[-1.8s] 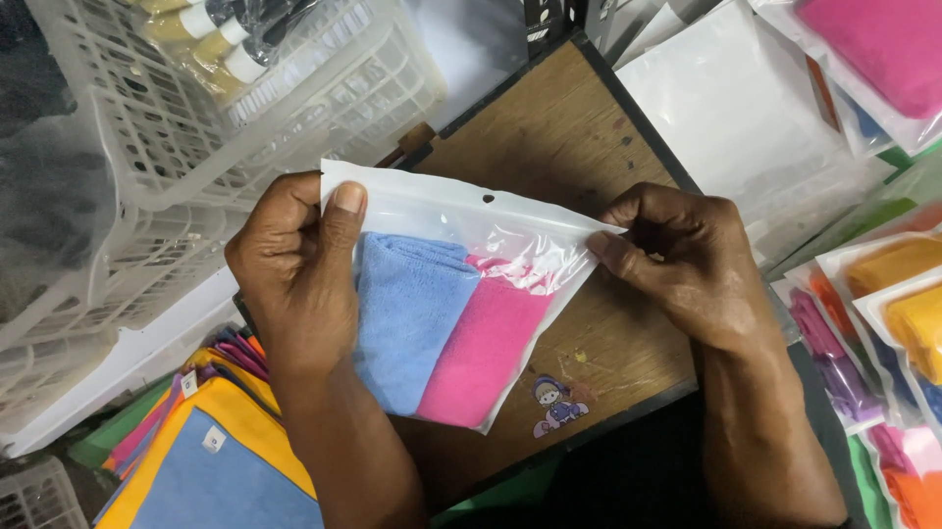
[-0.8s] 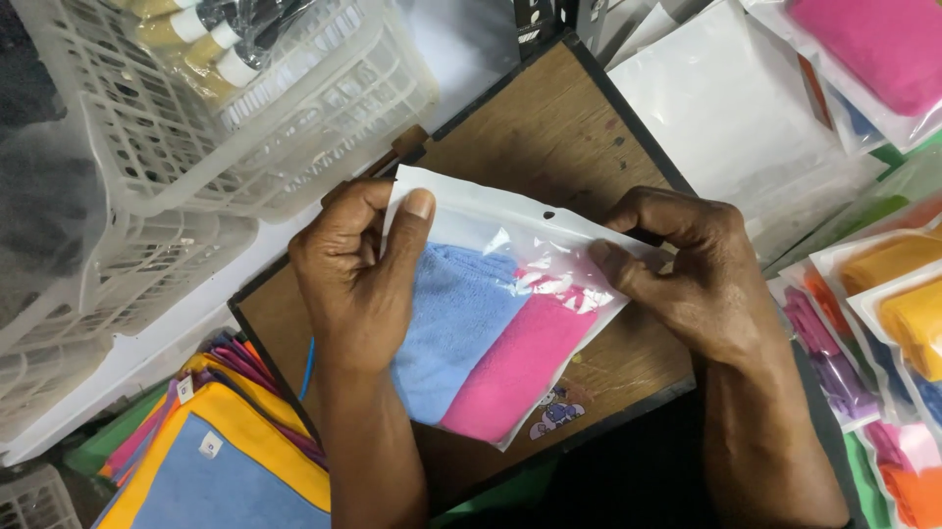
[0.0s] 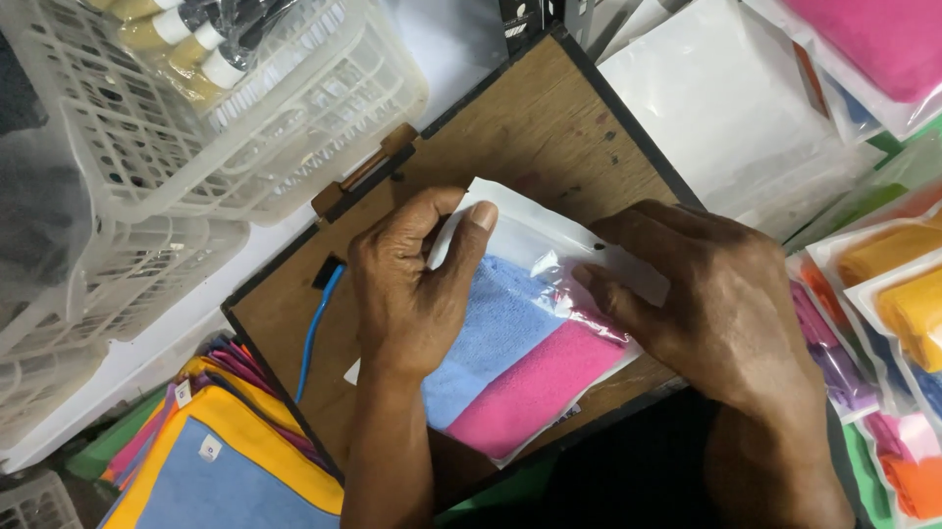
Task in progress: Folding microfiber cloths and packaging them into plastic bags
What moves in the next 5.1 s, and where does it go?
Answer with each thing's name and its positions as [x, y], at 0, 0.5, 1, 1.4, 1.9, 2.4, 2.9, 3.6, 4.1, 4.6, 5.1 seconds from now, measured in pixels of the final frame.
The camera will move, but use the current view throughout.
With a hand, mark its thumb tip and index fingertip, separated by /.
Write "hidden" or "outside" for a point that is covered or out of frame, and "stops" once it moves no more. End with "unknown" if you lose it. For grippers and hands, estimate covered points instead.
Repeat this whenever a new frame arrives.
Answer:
plastic bag with blue and pink cloths: [508, 335] [524, 344] [530, 344] [511, 322] [385, 499] outside outside hidden hidden hidden hidden
blue microfiber cloth: [224, 494] [224, 494] [224, 494] [224, 494] [224, 494] [224, 494] [224, 494] [224, 494] [224, 494] [224, 494] [180, 511]
left hand: [490, 216]/[483, 223] [504, 228]/[500, 217] [516, 225]/[510, 222] [424, 228]/[413, 221] [216, 496]/[221, 465] [656, 518]/[668, 485] [583, 466]/[592, 446] [510, 479]/[519, 460] [230, 492]/[242, 480] [114, 502]/[112, 493] [66, 522]/[117, 505]
right hand: [592, 287]/[605, 243] [590, 264]/[596, 245] [573, 262]/[581, 242] [618, 284]/[620, 270] outside/[555, 454] outside outside [590, 484]/[573, 458] outside [119, 432]/[92, 435] [84, 501]/[78, 500]

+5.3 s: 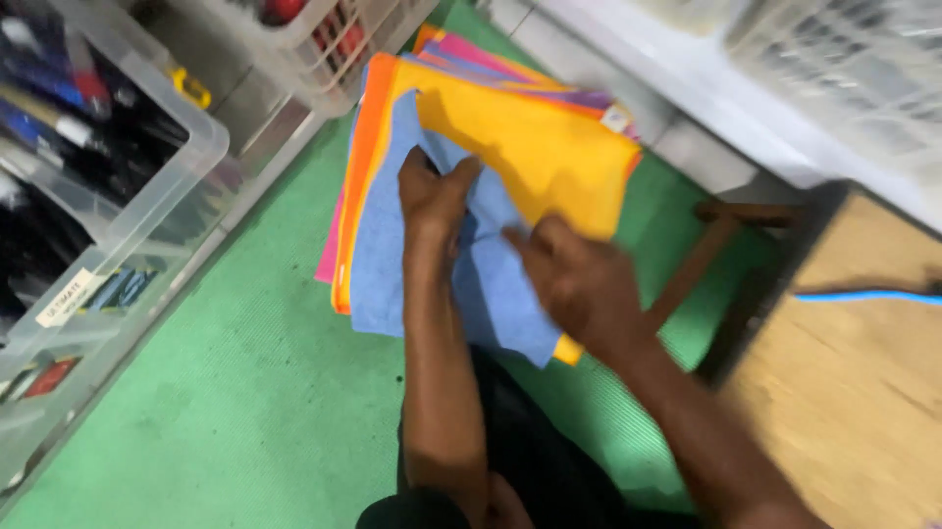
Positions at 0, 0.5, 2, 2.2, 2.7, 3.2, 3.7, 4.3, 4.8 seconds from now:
blue microfiber cloth: [456, 242] [710, 492] outside outside outside outside outside [926, 475] outside
blue brush with black bristles: [876, 295] [876, 295] [876, 295] [876, 295] [876, 295] [876, 295] [876, 295] outside outside
left hand: [475, 154]/[460, 149] outside unknown
right hand: [526, 246]/[514, 233] outside outside outside outside outside outside outside outside

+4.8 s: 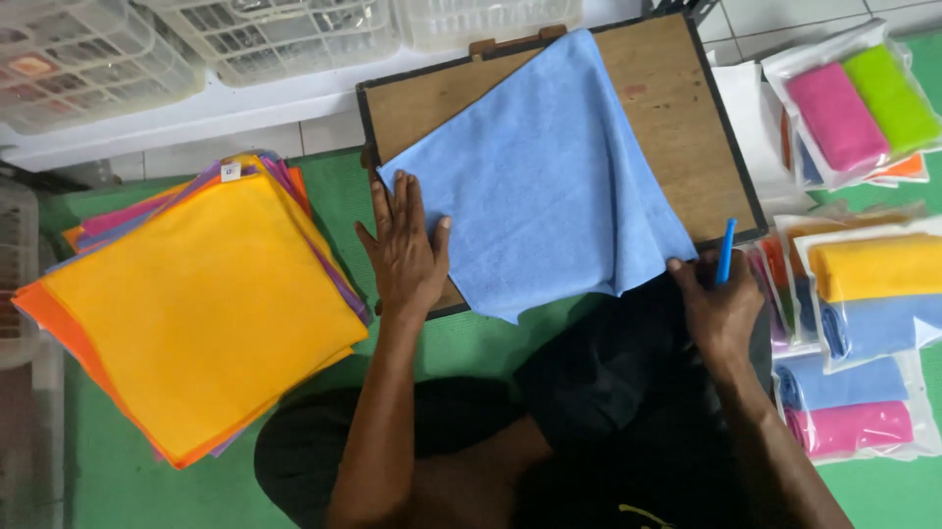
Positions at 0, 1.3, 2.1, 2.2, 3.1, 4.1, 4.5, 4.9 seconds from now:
blue microfiber cloth: [537, 191] [540, 188] [540, 188] [540, 188] [540, 188] [540, 188] [540, 188] [560, 192]
blue brush with black bristles: [724, 262] [471, 233] [438, 183] [483, 147] [516, 128] [689, 150] [564, 199] [648, 98]
left hand: [447, 220]/[410, 181] [449, 259]/[447, 235] [426, 217]/[393, 176] [426, 218]/[392, 176] [431, 217]/[397, 177] [453, 236]/[429, 192] [448, 237]/[426, 192] [422, 195]/[404, 162]
right hand: [675, 268]/[705, 265] [477, 223]/[494, 183] [468, 206]/[450, 184] [512, 166]/[510, 162] [548, 162]/[526, 127] [679, 174]/[681, 172] [597, 225]/[592, 218] [650, 116]/[663, 97]

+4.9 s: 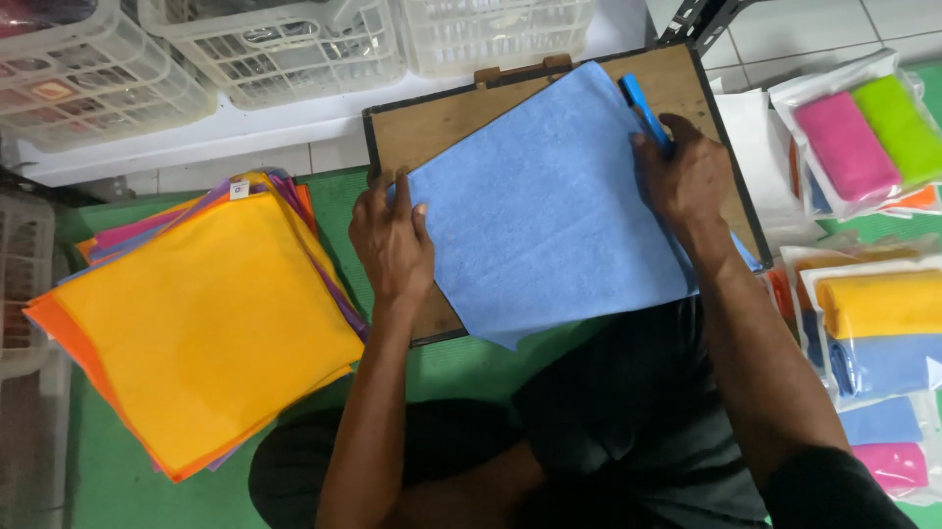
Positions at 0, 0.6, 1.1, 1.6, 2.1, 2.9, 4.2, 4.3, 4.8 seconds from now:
blue microfiber cloth: [559, 213] [534, 194] [543, 178] stops
blue brush with black bristles: [651, 121] [622, 46] [603, 161] [541, 206] [519, 237] [719, 203] [502, 232] [457, 240] [335, 80]
left hand: [422, 210]/[405, 178] [394, 137]/[388, 123] [472, 237]/[447, 194] [474, 240]/[449, 196] [474, 242]/[449, 195] [517, 275]/[495, 224] [520, 321]/[501, 260] [503, 303]/[493, 264] [491, 310]/[480, 264]
right hand: [651, 139]/[665, 120] [621, 70]/[636, 58] [628, 209]/[610, 170] [588, 238]/[555, 205] [562, 267]/[533, 230] [741, 242]/[717, 212] [550, 248]/[511, 233] [509, 240]/[466, 235] [380, 88]/[343, 81]

